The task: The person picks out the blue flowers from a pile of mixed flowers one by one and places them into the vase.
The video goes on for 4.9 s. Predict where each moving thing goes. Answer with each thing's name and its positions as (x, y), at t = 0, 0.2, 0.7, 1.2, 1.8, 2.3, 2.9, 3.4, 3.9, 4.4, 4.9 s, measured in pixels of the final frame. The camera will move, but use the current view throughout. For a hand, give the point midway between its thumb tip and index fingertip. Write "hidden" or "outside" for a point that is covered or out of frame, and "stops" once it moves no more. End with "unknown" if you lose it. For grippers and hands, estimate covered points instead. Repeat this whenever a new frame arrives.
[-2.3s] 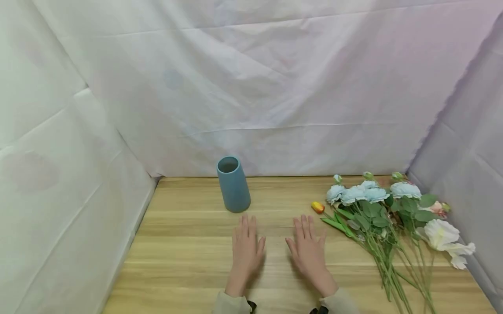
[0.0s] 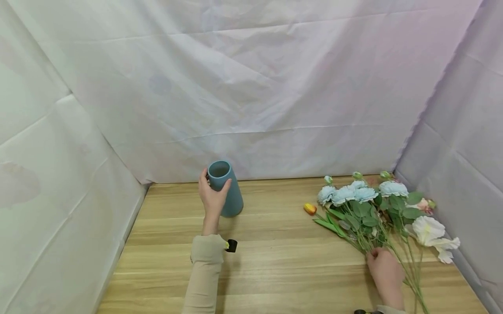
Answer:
blue ceramic vase: (227, 189) (227, 190) (228, 190) (227, 190) (228, 193) (229, 195) (232, 200) (234, 204) (237, 208) (240, 210) (241, 212)
light blue flower stem: (352, 218) (352, 218) (351, 216) (348, 208) (343, 203) (341, 203) (340, 203) (338, 203) stops
left hand: (218, 174) (218, 175) (218, 175) (218, 175) (219, 177) (220, 180) (224, 185) (226, 189) (229, 194) (232, 196) (233, 197)
right hand: (373, 258) (371, 256) (369, 251) (363, 243) (354, 238) (352, 238) (351, 238) (349, 237) stops

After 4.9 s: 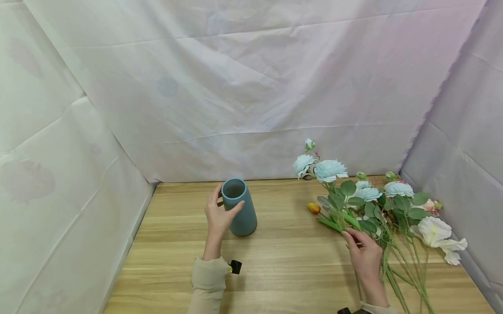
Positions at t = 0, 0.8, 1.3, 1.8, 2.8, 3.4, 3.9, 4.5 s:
blue ceramic vase: (240, 208) (242, 211) (243, 214) (245, 216) (246, 219) stops
light blue flower stem: (336, 200) (330, 200) (324, 199) (321, 198) (311, 198) (303, 196) (297, 196) (288, 193)
left hand: (233, 193) (235, 197) (236, 202) (238, 203) (239, 207) (240, 209) (232, 211) (275, 230)
right hand: (346, 234) (340, 233) (334, 233) (330, 233) (321, 231) (313, 228) (306, 227) (297, 224)

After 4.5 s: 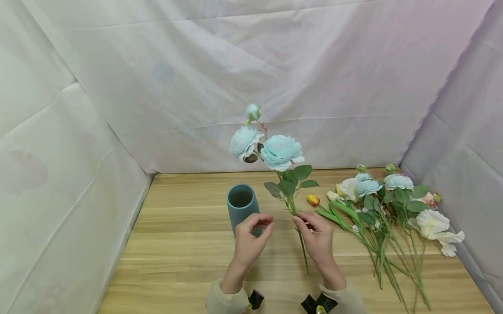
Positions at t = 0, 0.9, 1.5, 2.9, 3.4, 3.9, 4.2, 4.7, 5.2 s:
light blue flower stem: (286, 187) (276, 186) (274, 187) (254, 158) (232, 132) (211, 115) (206, 109) (210, 113) (216, 122)
left hand: (273, 223) (284, 231) (282, 233) (258, 211) (244, 192) (232, 174) (228, 168) (228, 166) (230, 171)
right hand: (294, 217) (281, 216) (279, 217) (306, 222) (317, 224) (319, 229) (322, 229) stops

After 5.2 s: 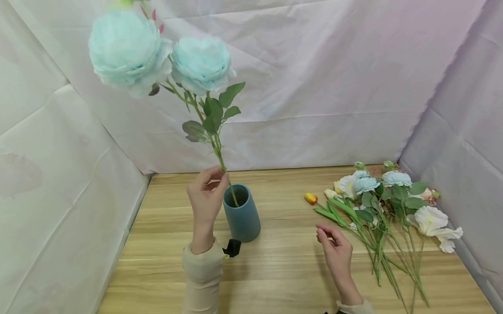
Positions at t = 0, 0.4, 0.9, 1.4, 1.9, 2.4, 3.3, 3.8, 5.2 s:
light blue flower stem: (210, 122) (213, 131) (216, 140) (219, 147) (218, 149) (221, 152) (232, 148) (232, 148) (219, 157)
left hand: (225, 172) (226, 179) (227, 186) (228, 189) (227, 191) (229, 193) (230, 195) stops
right hand: (320, 229) (320, 230) (321, 230) (325, 232) (329, 233) (338, 233) (346, 234) (352, 234) (388, 237)

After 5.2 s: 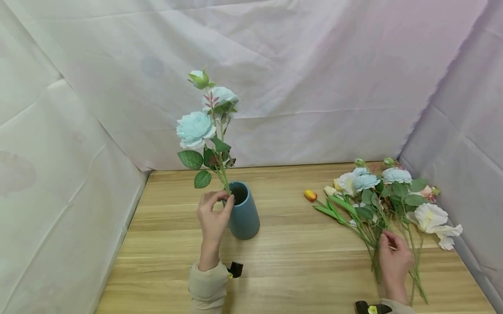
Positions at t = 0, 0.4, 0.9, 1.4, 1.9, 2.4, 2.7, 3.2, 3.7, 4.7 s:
light blue flower stem: (218, 155) (218, 157) (221, 159) (219, 158) (217, 160) (216, 162) (221, 165) (235, 175) (234, 167) (234, 167)
light blue flower stem: (375, 202) (375, 202) (375, 202) (375, 202) (375, 202) (375, 202) (375, 202) (375, 202) (375, 202) (378, 192)
right hand: (388, 235) (389, 236) (389, 237) (394, 239) (400, 242) (404, 246) (406, 249) (406, 249) (404, 249) (395, 238)

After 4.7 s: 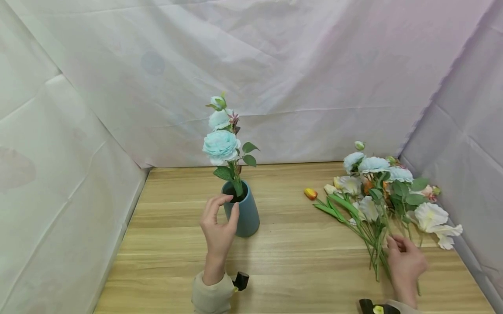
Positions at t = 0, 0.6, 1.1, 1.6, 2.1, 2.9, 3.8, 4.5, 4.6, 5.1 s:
light blue flower stem: (379, 191) (364, 182) (358, 179) (348, 175) (343, 169) (330, 165) (312, 162) (293, 164) (289, 165) (278, 168)
left hand: (235, 202) (237, 203) (235, 203) (235, 204) (236, 204) (241, 204) (266, 203) (276, 202) (280, 201) (285, 203)
right hand: (395, 238) (378, 225) (369, 222) (357, 220) (347, 215) (328, 210) (310, 208) (295, 210) (292, 210) (285, 212)

